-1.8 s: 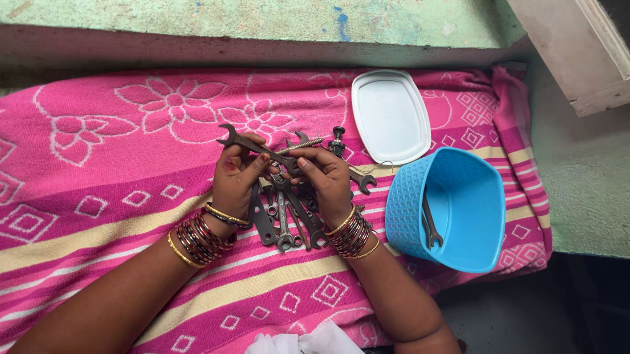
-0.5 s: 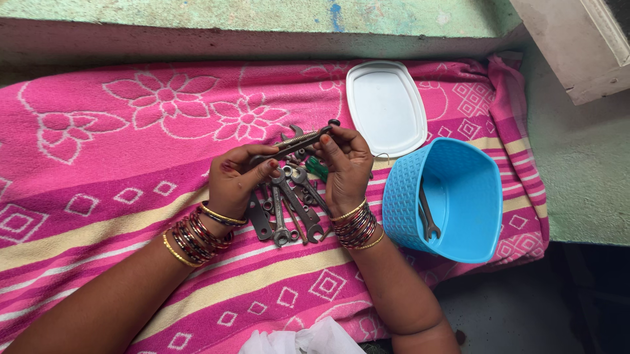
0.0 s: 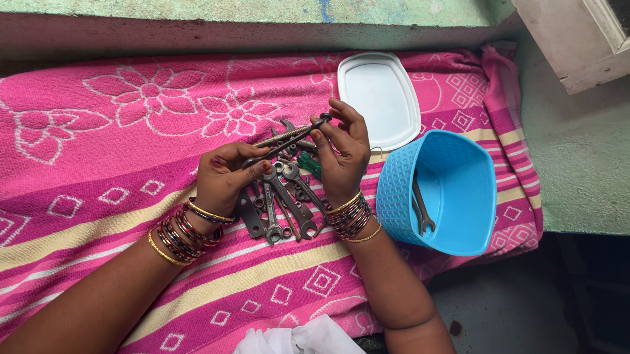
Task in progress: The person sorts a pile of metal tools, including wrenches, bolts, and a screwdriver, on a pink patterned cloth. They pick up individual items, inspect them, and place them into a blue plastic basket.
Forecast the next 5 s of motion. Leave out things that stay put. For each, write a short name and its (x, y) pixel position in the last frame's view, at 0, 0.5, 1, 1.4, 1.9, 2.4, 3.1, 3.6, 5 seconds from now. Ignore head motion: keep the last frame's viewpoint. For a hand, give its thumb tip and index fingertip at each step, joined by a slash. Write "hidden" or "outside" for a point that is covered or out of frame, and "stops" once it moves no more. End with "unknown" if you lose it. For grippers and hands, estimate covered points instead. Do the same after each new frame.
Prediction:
dark double open-ended wrench: (283, 146) (284, 147) (283, 147) (287, 161) (283, 168) (281, 134) (292, 140) stops
left hand: (264, 165)/(264, 152) (264, 167)/(266, 153) (257, 163)/(264, 148) (266, 187)/(268, 168) (259, 191)/(268, 176) (237, 142)/(254, 123) (267, 168)/(275, 141) (268, 169)/(276, 146) (265, 163)/(273, 145)
right hand: (311, 131)/(315, 118) (315, 137)/(321, 136) (316, 132)/(316, 118) (316, 137)/(313, 125) (312, 140)/(309, 128) (317, 130)/(319, 119) (301, 138)/(315, 113) (286, 147)/(302, 123) (268, 165)/(315, 94)

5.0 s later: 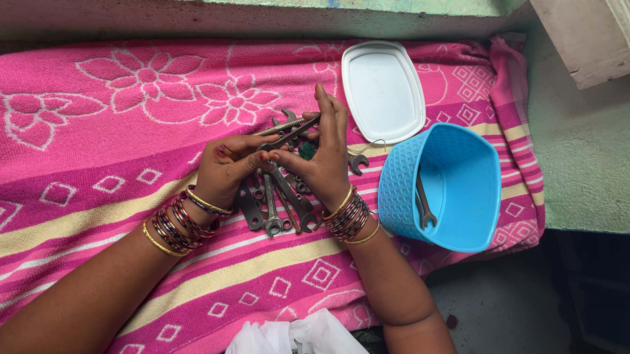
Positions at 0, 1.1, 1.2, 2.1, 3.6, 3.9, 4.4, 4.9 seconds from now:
dark double open-ended wrench: (291, 134) (280, 130) (279, 130) (276, 135) (286, 143) (286, 142) (276, 140) (274, 147)
left hand: (265, 155)/(274, 137) (237, 129)/(258, 130) (236, 128)/(257, 129) (238, 129)/(258, 131) (261, 145)/(274, 134) (257, 141)/(272, 134) (242, 129)/(264, 131) (238, 133)/(255, 139)
right hand: (269, 158)/(320, 84) (318, 123)/(314, 105) (314, 125)/(313, 109) (304, 131)/(306, 130) (276, 149)/(300, 140) (280, 146)/(299, 140) (299, 145)/(298, 128) (304, 154)/(299, 136)

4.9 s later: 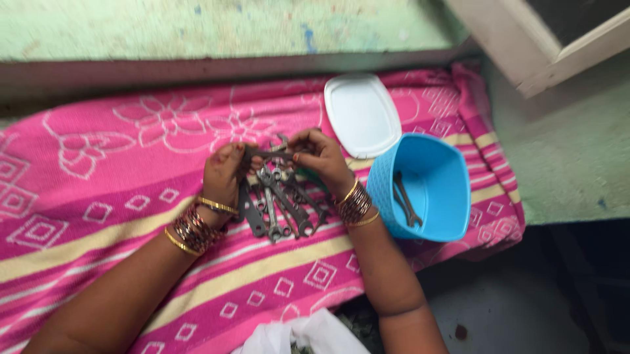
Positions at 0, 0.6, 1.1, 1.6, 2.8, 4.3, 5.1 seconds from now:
dark double open-ended wrench: (270, 154) (269, 157) (265, 153) (252, 150) (258, 152) (263, 154) (264, 158)
left hand: (239, 144)/(253, 149) (248, 149)/(259, 148) (251, 146)/(257, 136) (243, 143)/(240, 126) (253, 154)/(240, 124) (250, 149)/(240, 129) (257, 150)/(249, 132)
right hand: (296, 158)/(291, 144) (286, 158)/(298, 159) (280, 162)/(277, 158) (276, 167)/(261, 154) (274, 167)/(265, 152) (280, 161)/(270, 155) (275, 164)/(279, 167)

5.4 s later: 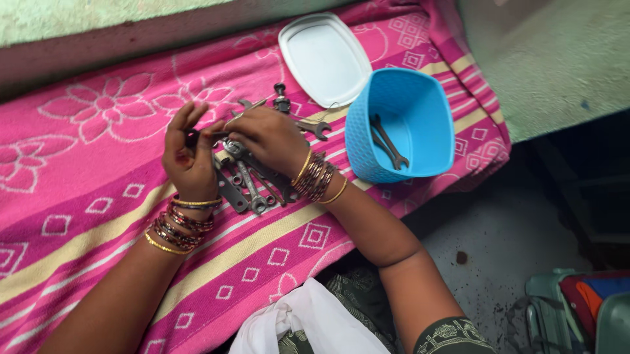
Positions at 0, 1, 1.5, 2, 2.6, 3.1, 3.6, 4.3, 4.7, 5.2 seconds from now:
dark double open-ended wrench: (220, 132) (409, 116) (393, 129) (391, 131) stops
green screwdriver handle: hidden (286, 134) (286, 134) (286, 134) (286, 134) (286, 134) (269, 127) (257, 134) (267, 131) (261, 133)
left hand: (206, 129)/(189, 103) (231, 139)/(237, 133) (229, 141)/(236, 134) (251, 261)/(260, 268) (251, 267)/(254, 264) (278, 228)/(278, 213) (218, 132)/(219, 122) (249, 149)/(236, 120) (262, 163)/(249, 141) (262, 166)/(247, 145)
right hand: (232, 139)/(228, 131) (415, 119)/(408, 119) (395, 146)/(395, 132) (378, 127)/(385, 121) (256, 94)/(259, 101) (265, 101)/(268, 106) (257, 136)/(261, 121) (259, 109)/(251, 95) (262, 101)/(256, 89) (251, 125)/(242, 84)

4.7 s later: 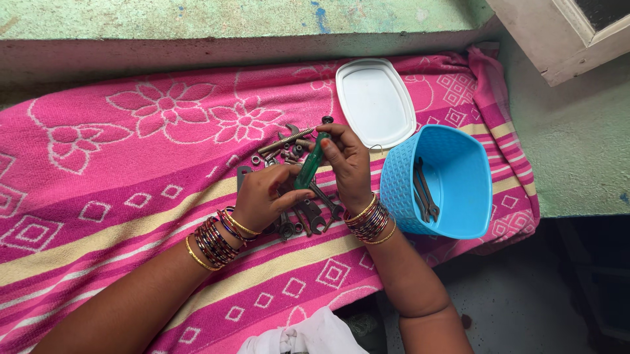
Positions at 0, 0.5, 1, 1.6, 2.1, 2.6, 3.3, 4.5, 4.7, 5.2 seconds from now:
green screwdriver handle: (311, 162) (305, 163) (302, 161) (311, 169) (313, 177) (313, 168) (300, 158) (312, 174) (310, 170) (301, 164)
left hand: (310, 196)/(301, 172) (310, 199)/(299, 176) (309, 200)/(297, 172) (314, 206)/(301, 182) (317, 211)/(303, 190) (313, 205)/(303, 183) (304, 196)/(301, 176) (316, 211)/(310, 179) (315, 206)/(308, 168) (311, 202)/(302, 152)
right hand: (325, 141)/(319, 127) (310, 160)/(309, 122) (304, 185)/(304, 120) (319, 158)/(313, 135) (328, 150)/(316, 145) (330, 140)/(324, 134) (304, 175)/(307, 120) (332, 143)/(324, 142) (328, 142)/(321, 138) (307, 161)/(306, 130)

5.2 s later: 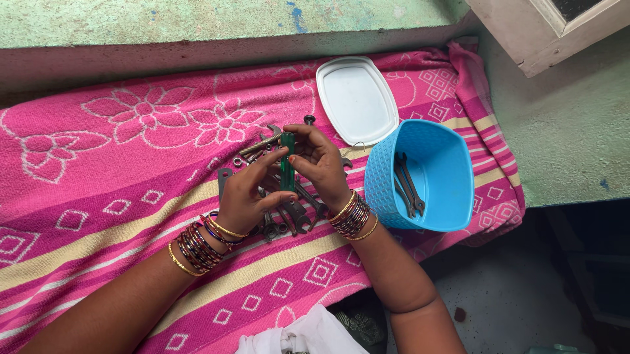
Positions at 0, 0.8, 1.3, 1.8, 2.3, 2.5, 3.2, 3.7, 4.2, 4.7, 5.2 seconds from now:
left hand: (295, 199)/(284, 149) (286, 190)/(277, 144) (287, 195)/(284, 148) (282, 191)/(285, 151) (292, 199)/(280, 139) (291, 198)/(278, 138) (288, 191)/(270, 132) (291, 204)/(286, 146) (288, 199)/(284, 142) (287, 191)/(278, 136) (286, 193)/(272, 133)
right hand: (290, 158)/(288, 127) (283, 171)/(283, 125) (297, 151)/(301, 137) (308, 138)/(302, 135) (293, 147)/(290, 133) (288, 156)/(286, 130) (284, 176)/(278, 124) (295, 151)/(295, 139) (304, 137)/(296, 136) (294, 148)/(291, 128) (286, 162)/(286, 124)

